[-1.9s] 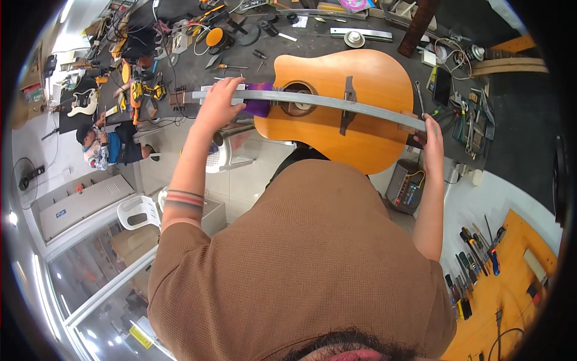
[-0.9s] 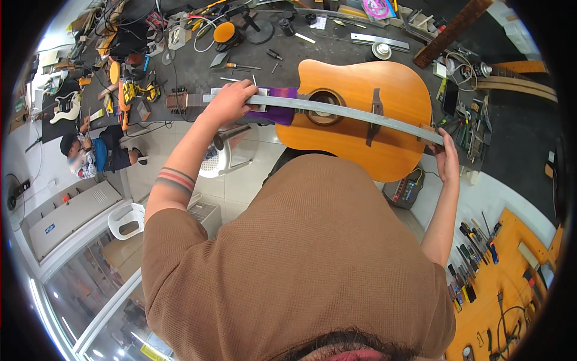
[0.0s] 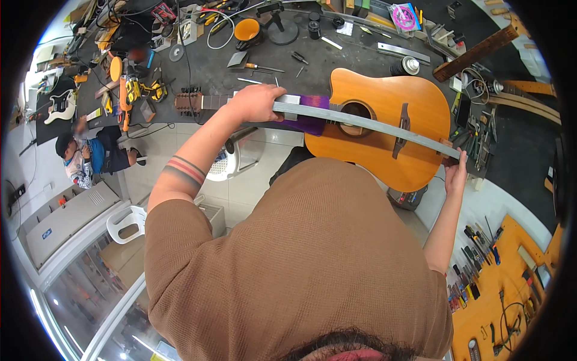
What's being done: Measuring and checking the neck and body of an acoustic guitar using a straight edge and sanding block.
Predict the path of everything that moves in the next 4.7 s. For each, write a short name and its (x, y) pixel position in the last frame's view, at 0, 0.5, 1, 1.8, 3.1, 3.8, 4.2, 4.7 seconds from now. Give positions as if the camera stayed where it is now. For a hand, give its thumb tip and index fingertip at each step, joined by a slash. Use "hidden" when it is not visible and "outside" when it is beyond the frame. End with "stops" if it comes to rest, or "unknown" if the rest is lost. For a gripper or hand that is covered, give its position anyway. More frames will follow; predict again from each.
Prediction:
long metal straight edge: (359, 121) (358, 121) (356, 121) (352, 123) (352, 124) (353, 120) (359, 111) (363, 100)
left hand: (278, 116)/(284, 92) (278, 115)/(284, 92) (279, 116)/(285, 92) (272, 121)/(294, 91) (330, 122)/(325, 99) (331, 121)/(324, 100) (308, 133)/(309, 114) (269, 217)/(267, 211)
right hand: (466, 150)/(457, 144) (467, 151)/(457, 145) (466, 152)/(457, 148) (465, 154)/(457, 149) (332, 125)/(331, 122) (346, 140)/(343, 130) (348, 186)/(346, 176) (347, 238)/(347, 235)

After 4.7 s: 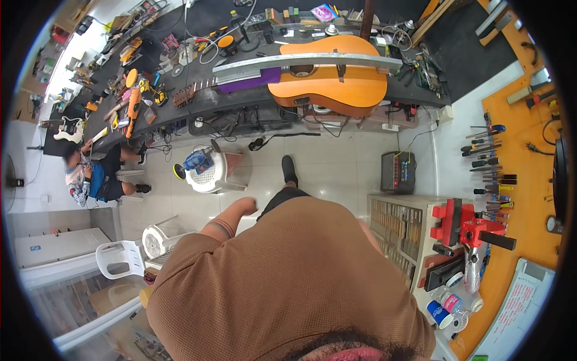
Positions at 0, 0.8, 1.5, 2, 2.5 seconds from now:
left hand: (257, 207)/(256, 203) (263, 178)/(265, 175) (245, 178)/(244, 177) (250, 217)/(252, 217) (253, 179)/(254, 179)
right hand: (347, 220)/(348, 221) (339, 191)/(341, 188) (326, 167)/(327, 165) (324, 180)/(323, 177) (314, 142)/(314, 147)

